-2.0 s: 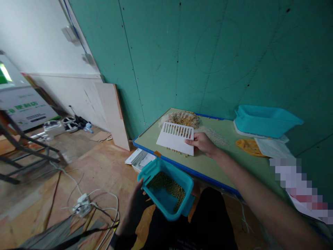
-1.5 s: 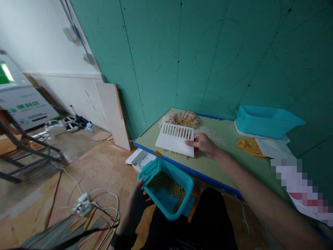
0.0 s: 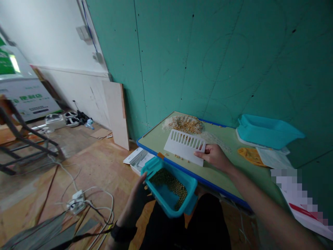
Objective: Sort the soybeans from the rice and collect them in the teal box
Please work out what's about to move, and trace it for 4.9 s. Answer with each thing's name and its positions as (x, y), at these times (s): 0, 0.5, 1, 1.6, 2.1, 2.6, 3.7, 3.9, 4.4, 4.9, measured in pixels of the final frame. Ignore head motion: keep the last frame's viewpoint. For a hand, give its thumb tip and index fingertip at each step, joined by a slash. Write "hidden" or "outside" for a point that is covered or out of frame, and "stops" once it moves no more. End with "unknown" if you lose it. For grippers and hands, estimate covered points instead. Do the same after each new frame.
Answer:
white slotted plastic scraper: (185, 147) (198, 159) (194, 157) (208, 163) (209, 165) (202, 152) (183, 147) (183, 149) (181, 155) (177, 161)
right hand: (194, 154)/(194, 154) (210, 167)/(207, 168) (203, 170)/(201, 174) (223, 175)/(217, 175) (224, 175)/(220, 177) (213, 162)/(211, 164) (194, 154)/(191, 154) (193, 156)/(191, 156) (192, 162)/(189, 162) (191, 169)/(185, 168)

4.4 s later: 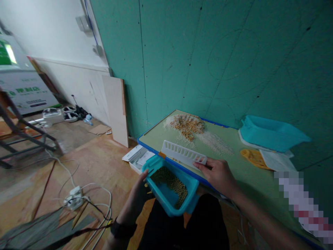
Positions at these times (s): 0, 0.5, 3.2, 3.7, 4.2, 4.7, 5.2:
white slotted plastic scraper: (184, 156) (179, 161) (213, 138) (227, 148) (214, 141) (203, 133) (201, 131)
teal box with soybeans: (171, 185) (174, 187) (173, 194) (170, 189) (166, 185) (163, 180) (162, 176)
left hand: (148, 170)/(156, 172) (151, 172)/(160, 176) (153, 177)/(158, 182) unknown
right hand: (195, 163)/(192, 162) (194, 171)/(188, 168) (221, 146)/(221, 148) (234, 157)/(234, 158) (219, 148)/(218, 149) (205, 139)/(208, 136) (206, 133)/(207, 130)

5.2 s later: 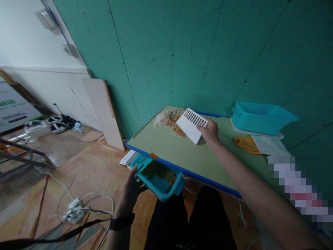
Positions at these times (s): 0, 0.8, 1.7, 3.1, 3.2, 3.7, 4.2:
white slotted plastic scraper: (192, 125) (184, 126) (175, 127) (170, 131) (171, 132) (172, 135) (170, 132)
left hand: (136, 167)/(143, 167) (143, 170)/(147, 168) (141, 169)/(147, 166) (136, 173)/(141, 169) (135, 172)/(141, 168) (133, 171)/(141, 169) (133, 171)/(142, 173)
right hand: (198, 126)/(199, 123) (190, 128)/(189, 125) (183, 129)/(184, 133) (179, 132)/(179, 132) stops

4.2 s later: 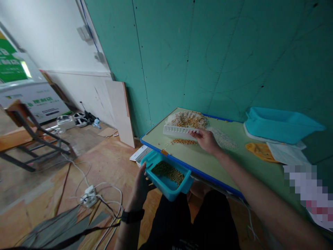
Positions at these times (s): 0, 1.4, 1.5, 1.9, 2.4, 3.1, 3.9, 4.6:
white slotted plastic scraper: (181, 132) (169, 145) (174, 142) (195, 158) (181, 160) (163, 155) (156, 140) (184, 139)
right hand: (189, 133)/(189, 135) (180, 145)/(180, 149) (185, 142)/(186, 147) (207, 163)/(205, 166) (196, 170)/(189, 166) (179, 165)/(170, 160) (164, 149)/(162, 146) (192, 149)/(188, 146)

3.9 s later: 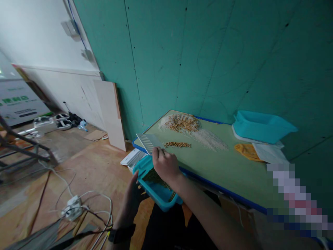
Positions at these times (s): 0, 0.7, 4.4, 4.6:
white slotted plastic scraper: (149, 143) (177, 141) (182, 136) (181, 137)
teal box with soybeans: (158, 185) (163, 183) (172, 186) (172, 186)
left hand: (139, 172)/(144, 172) (142, 171)/(149, 171) (150, 171)/(158, 173) (151, 172)/(157, 172)
right hand: (157, 153)/(156, 149) (186, 152)/(182, 148) (189, 136)/(191, 142) (188, 137)/(190, 142)

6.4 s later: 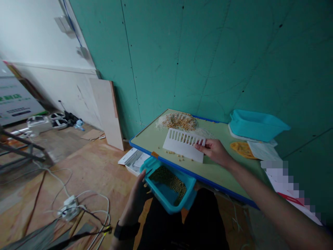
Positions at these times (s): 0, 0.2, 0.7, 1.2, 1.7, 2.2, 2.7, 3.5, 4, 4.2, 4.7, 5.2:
white slotted plastic scraper: (184, 144) (196, 151) (203, 169) (189, 149) (171, 141) (170, 157) (257, 169) (221, 163) (216, 147) (214, 146) (215, 147) (209, 150)
teal box with soybeans: (169, 184) (171, 186) (177, 190) (167, 183) (159, 178) (161, 180) (175, 192) (182, 199) (180, 198) stops
left hand: (146, 170)/(152, 171) (148, 171)/(155, 172) (155, 171)/(162, 172) unknown
right hand: (194, 146)/(195, 150) (207, 154)/(207, 158) (218, 177)/(211, 174) (200, 156)/(197, 157) (180, 145)/(181, 150) (182, 164)/(178, 164) (279, 194)/(264, 184) (237, 176)/(228, 173) (228, 156)/(227, 159) (227, 155)/(226, 160) (226, 153)/(227, 161) (221, 156)/(219, 161)

